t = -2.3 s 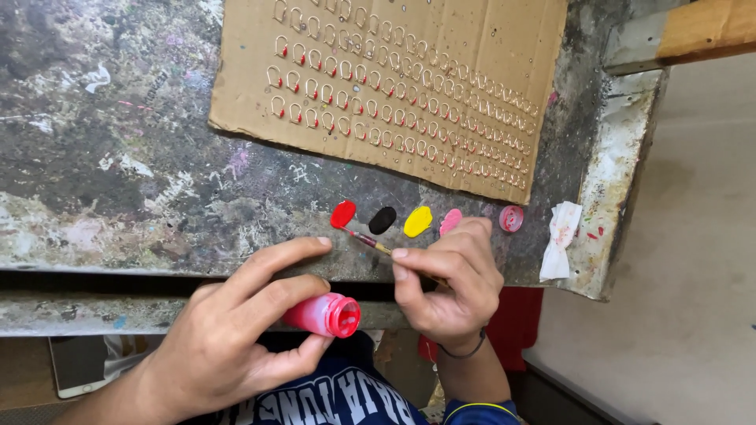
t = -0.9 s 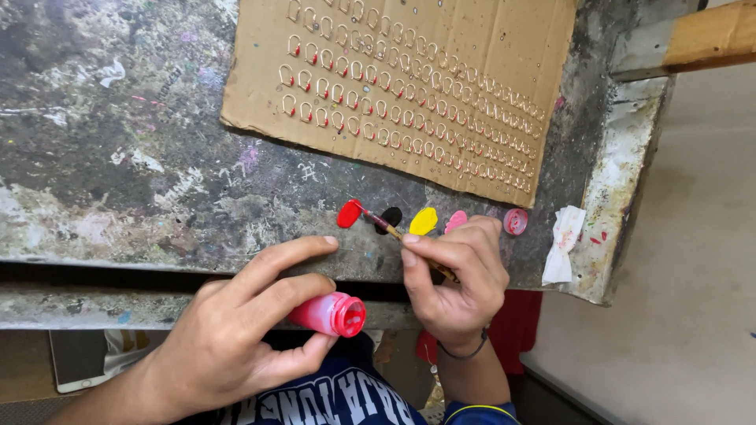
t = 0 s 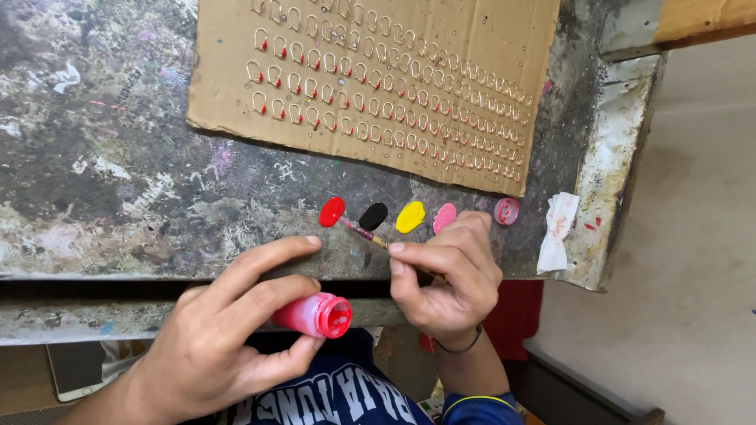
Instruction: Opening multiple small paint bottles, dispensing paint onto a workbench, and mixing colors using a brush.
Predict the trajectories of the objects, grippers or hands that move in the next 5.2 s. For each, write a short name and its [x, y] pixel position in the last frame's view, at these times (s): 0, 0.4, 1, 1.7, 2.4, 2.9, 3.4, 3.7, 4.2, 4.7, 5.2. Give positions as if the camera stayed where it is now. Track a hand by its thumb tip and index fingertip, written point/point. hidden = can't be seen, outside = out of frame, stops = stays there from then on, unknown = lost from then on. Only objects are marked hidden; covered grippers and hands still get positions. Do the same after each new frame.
right hand: [396, 251]/[397, 251] [402, 243]/[404, 243] [394, 243]/[396, 240] [397, 240]/[399, 241] [384, 255]/[388, 252] [382, 260]/[386, 256] [389, 252]/[391, 249] [382, 255]/[386, 250] [380, 256]/[385, 253] [384, 258]/[386, 254] [401, 245]/[404, 244]

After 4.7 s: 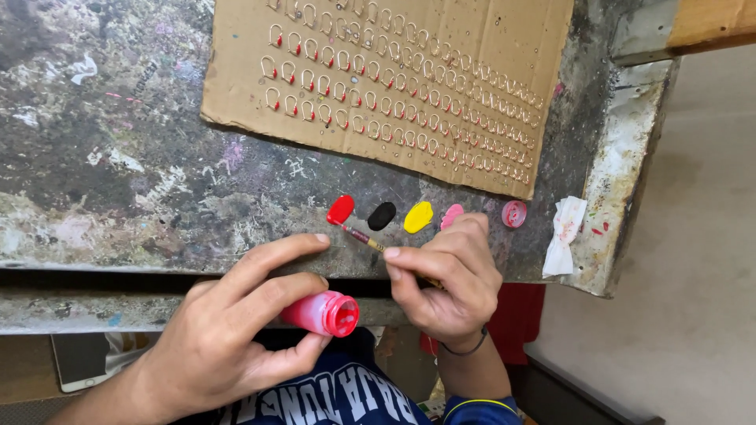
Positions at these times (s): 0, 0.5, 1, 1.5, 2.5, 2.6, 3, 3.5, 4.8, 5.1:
thin paintbrush: [384, 251] [402, 240] [401, 244] [399, 245] [391, 243] [398, 239] [393, 238] [395, 237] [397, 242] [395, 250]
right hand: [391, 257]/[393, 254] [408, 245]/[411, 245] [410, 248]/[411, 247] [407, 250]/[407, 252] [396, 252]/[399, 248] [404, 246]/[408, 244] [397, 245]/[400, 243] [398, 244]/[401, 239] [402, 255]/[404, 248] [400, 263]/[402, 256]

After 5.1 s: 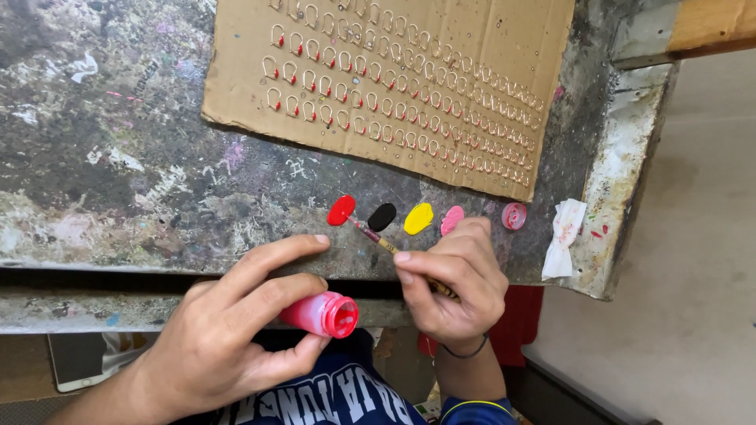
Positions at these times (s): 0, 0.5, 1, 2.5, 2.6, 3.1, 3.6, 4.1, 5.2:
thin paintbrush: [396, 251] [417, 249] [400, 240] [393, 246] [399, 244] [396, 244] [421, 249] [549, 300] [569, 309]
small red paint bottle: [320, 314] [321, 313] [320, 314] [319, 314] [320, 314] [320, 314] [320, 314] [306, 320] [271, 315]
left hand: [320, 321]/[319, 289] [322, 323]/[320, 289] [321, 326]/[320, 289] [321, 322]/[319, 288] [321, 323]/[320, 289] [321, 322]/[320, 289] [323, 323]/[322, 291] [321, 327]/[310, 292] [292, 308]/[274, 285]
right hand: [401, 265]/[403, 258] [427, 266]/[435, 252] [402, 240]/[408, 241] [398, 248]/[401, 249] [406, 248]/[409, 248] [401, 248]/[404, 248] [425, 262]/[430, 255] [562, 305]/[569, 280] [584, 312]/[597, 283]

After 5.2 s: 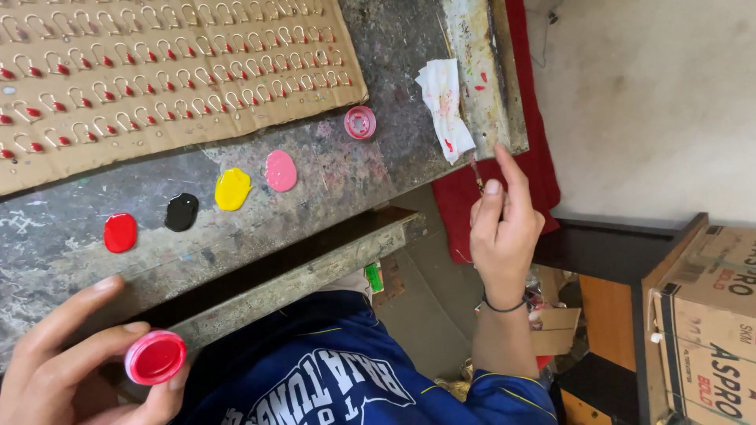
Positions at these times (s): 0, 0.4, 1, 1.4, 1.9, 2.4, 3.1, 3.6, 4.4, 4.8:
thin paintbrush: [482, 189] [464, 167] [474, 202] [482, 183] [470, 172] [457, 186] [449, 195] [449, 197] [445, 198] [448, 205]
paint-stained white tissue: [445, 109] [445, 109] [439, 110] [445, 115] [445, 115] [424, 128] [420, 132] stops
left hand: [178, 338]/[136, 331] [176, 344]/[136, 334] [175, 346]/[132, 334] [177, 343]/[134, 335] [179, 350]/[131, 334] [175, 351]/[130, 338] [168, 355]/[129, 338] [178, 350]/[132, 336] [179, 341]/[135, 338] [174, 333]/[136, 332]
right hand: [496, 185]/[500, 147] [469, 173]/[469, 148] [467, 179]/[457, 149] [498, 182]/[495, 143] [477, 178]/[485, 149] [463, 192]/[454, 167] [453, 202]/[455, 200] [444, 210]/[451, 206] [438, 209]/[444, 210] [446, 218]/[452, 214]

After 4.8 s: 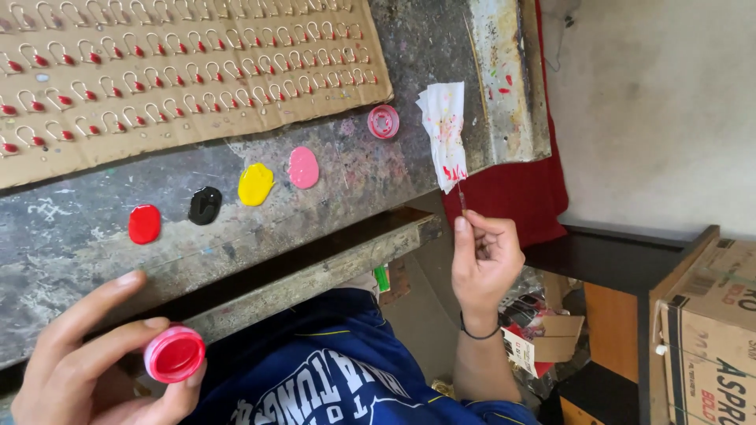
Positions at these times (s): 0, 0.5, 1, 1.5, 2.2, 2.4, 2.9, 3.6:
thin paintbrush: [464, 208] [458, 207] [499, 173] [450, 106] [385, 244] [370, 268] [360, 265] hidden
small red paint bottle: [170, 354] [171, 354] [179, 362] [203, 330] [261, 332] [271, 327] [278, 336] outside
pink translucent bottle cap: [384, 122] [384, 122] [384, 122] [384, 122] [323, 314] [301, 333] [306, 336] hidden
left hand: [190, 326]/[153, 323] [193, 330]/[153, 325] [202, 349]/[170, 334] [234, 328]/[190, 311] [283, 339]/[248, 309] [295, 342]/[268, 302] [304, 360]/[277, 313] outside
right hand: [462, 221]/[468, 216] [466, 210]/[466, 210] [430, 194]/[439, 164] [381, 140]/[406, 99] [320, 328]/[325, 292] [301, 363]/[303, 313] [309, 366]/[298, 318] outside

